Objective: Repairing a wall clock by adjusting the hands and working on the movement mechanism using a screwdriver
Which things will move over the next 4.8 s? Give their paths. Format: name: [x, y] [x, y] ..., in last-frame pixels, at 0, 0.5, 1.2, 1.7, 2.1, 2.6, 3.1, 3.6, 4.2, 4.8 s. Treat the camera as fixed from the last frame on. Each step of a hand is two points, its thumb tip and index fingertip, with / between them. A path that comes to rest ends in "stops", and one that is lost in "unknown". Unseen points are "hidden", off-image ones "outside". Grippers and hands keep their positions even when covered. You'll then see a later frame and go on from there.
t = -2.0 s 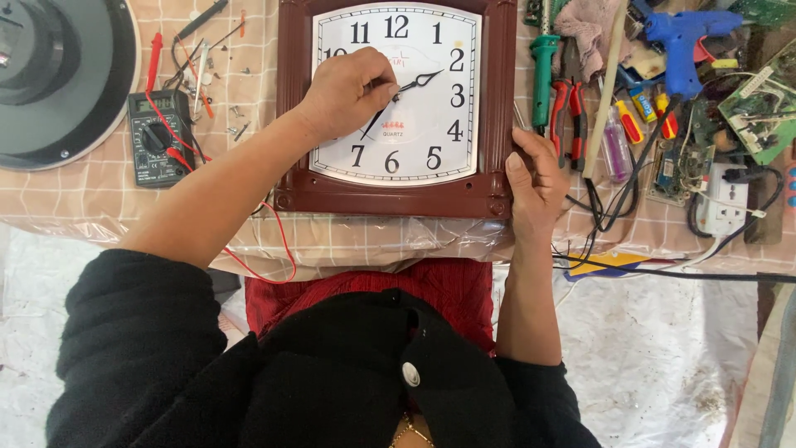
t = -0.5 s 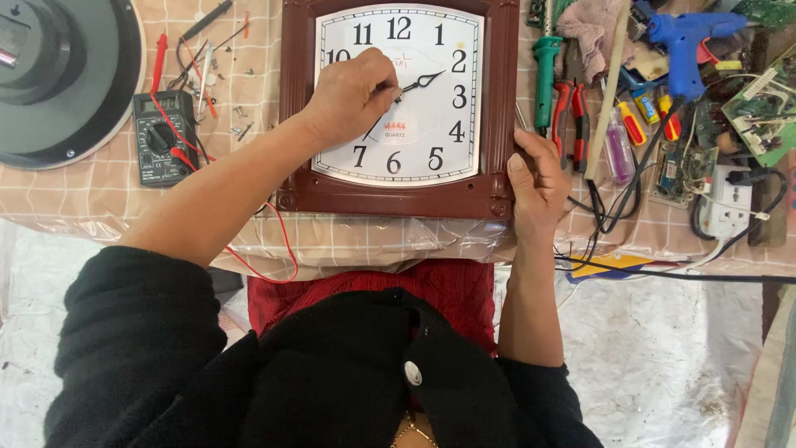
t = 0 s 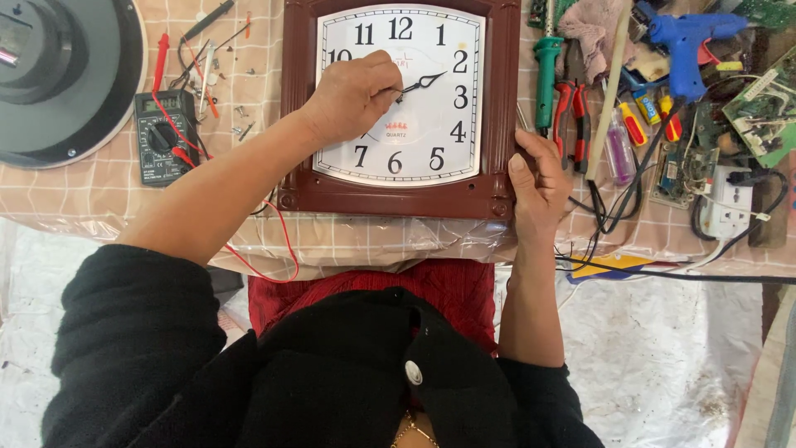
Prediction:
brown-framed wall clock: [399, 97] [399, 97] [399, 97] [399, 97] [399, 97] [396, 92] [403, 88] [405, 86] [406, 83] [410, 89]
left hand: [391, 90]/[391, 95] [393, 86]/[390, 87] [392, 92]/[388, 92] [384, 88]/[385, 76] [292, 68]/[275, 33] [285, 77]/[266, 44] [280, 67]/[282, 48] [282, 83]/[290, 45] [300, 105]/[297, 109] [300, 108]/[307, 91]
right hand: [516, 159]/[521, 134] [516, 159]/[521, 134] [516, 158]/[522, 134] [513, 157]/[518, 132] [510, 159]/[521, 132] [501, 157]/[515, 130] [509, 154]/[520, 131] [504, 156]/[517, 130] [485, 153]/[500, 123] [452, 117]/[456, 87]

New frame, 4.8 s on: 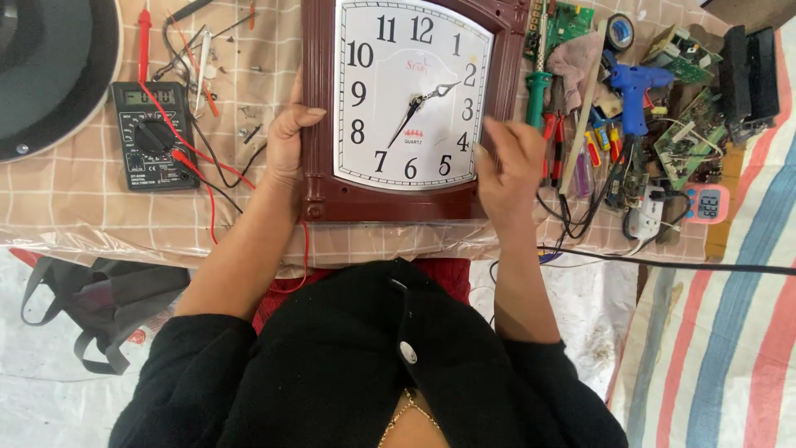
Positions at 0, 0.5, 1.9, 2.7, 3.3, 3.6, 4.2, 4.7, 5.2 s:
small metal nut: [417, 100] [417, 100] [437, 88] [446, 111] [438, 112] [424, 106] hidden hidden hidden
left hand: [317, 116]/[324, 99] [319, 114]/[314, 119] [317, 112]/[307, 67] [317, 114]/[306, 73] [327, 111]/[320, 65] [321, 112]/[312, 68] [339, 108]/[330, 91] [337, 105]/[330, 88] [338, 104]/[340, 97]
right hand: [479, 145]/[488, 121] [434, 100]/[430, 82] [442, 93]/[446, 99] [448, 115]/[441, 122] [440, 117]/[448, 131] [421, 109]/[422, 111] [258, 59]/[251, 55] [222, 63]/[225, 63] [231, 62]/[237, 60]

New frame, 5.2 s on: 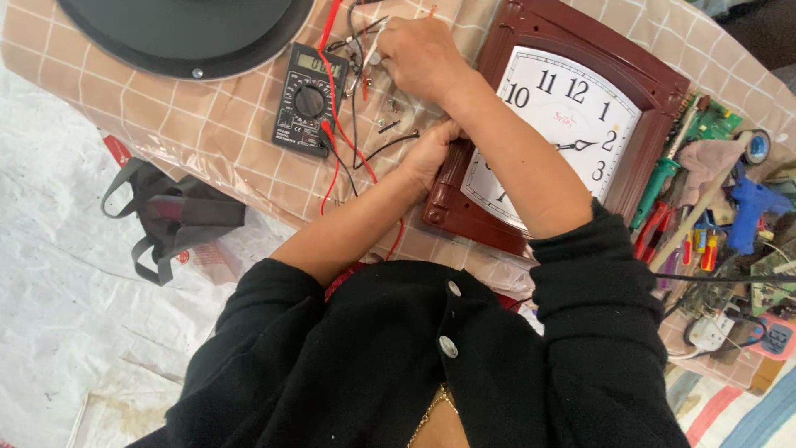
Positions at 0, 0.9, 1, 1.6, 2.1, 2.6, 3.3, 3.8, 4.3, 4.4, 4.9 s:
small metal nut: hidden [584, 142] [579, 148] [561, 156] stops
left hand: [472, 129]/[476, 124] [477, 135]/[480, 94] [474, 133]/[473, 94] [473, 138]/[478, 96] [473, 138]/[479, 97] [474, 138]/[480, 96] [475, 139]/[480, 97] [478, 138]/[485, 97] [474, 135]/[475, 94] [475, 135]/[481, 96] [475, 136]/[482, 97]
right hand: [388, 57]/[394, 57] [589, 144]/[592, 150] [582, 149]/[586, 155] [566, 157]/[570, 161] [574, 155]/[577, 157] [566, 155]/[571, 159] [556, 157]/[565, 161] [556, 155]/[564, 161] [550, 160]/[564, 157] [556, 165]/[567, 151] [568, 153]/[564, 161]

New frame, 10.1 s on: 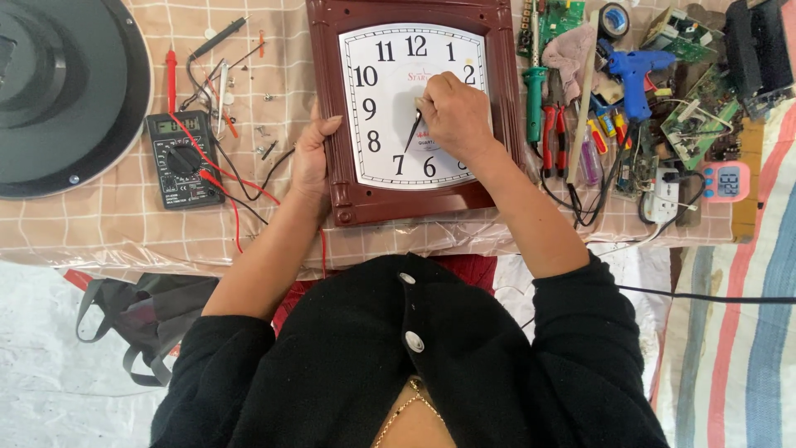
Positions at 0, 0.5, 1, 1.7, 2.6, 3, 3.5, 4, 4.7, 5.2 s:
right hand: [421, 99]/[434, 105] [437, 93]/[440, 100] [426, 102]/[429, 104] [422, 100]/[435, 101] [425, 102]/[429, 106] [427, 99]/[436, 101] [424, 100]/[434, 99] [434, 98]/[440, 104] [430, 96]/[437, 105] [425, 98]/[435, 101]

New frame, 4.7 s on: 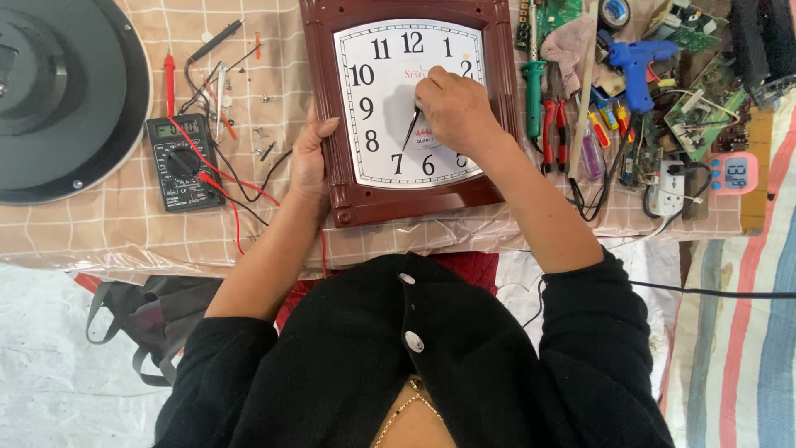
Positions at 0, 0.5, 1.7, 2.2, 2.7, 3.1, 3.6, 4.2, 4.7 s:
left hand: [333, 124]/[325, 89] [334, 125]/[325, 86] [333, 126]/[325, 87] [334, 125]/[327, 87] [333, 126]/[323, 88] [336, 123]/[331, 87] [341, 128]/[329, 88] [320, 123]/[322, 115] [336, 121]/[338, 122]
right hand: [427, 94]/[433, 102] [422, 96]/[431, 98] [420, 99]/[428, 99] [422, 95]/[432, 101] [421, 96]/[432, 99] [417, 102]/[433, 106] [500, 91]/[522, 73] [523, 120]/[525, 95] [521, 121]/[521, 92]

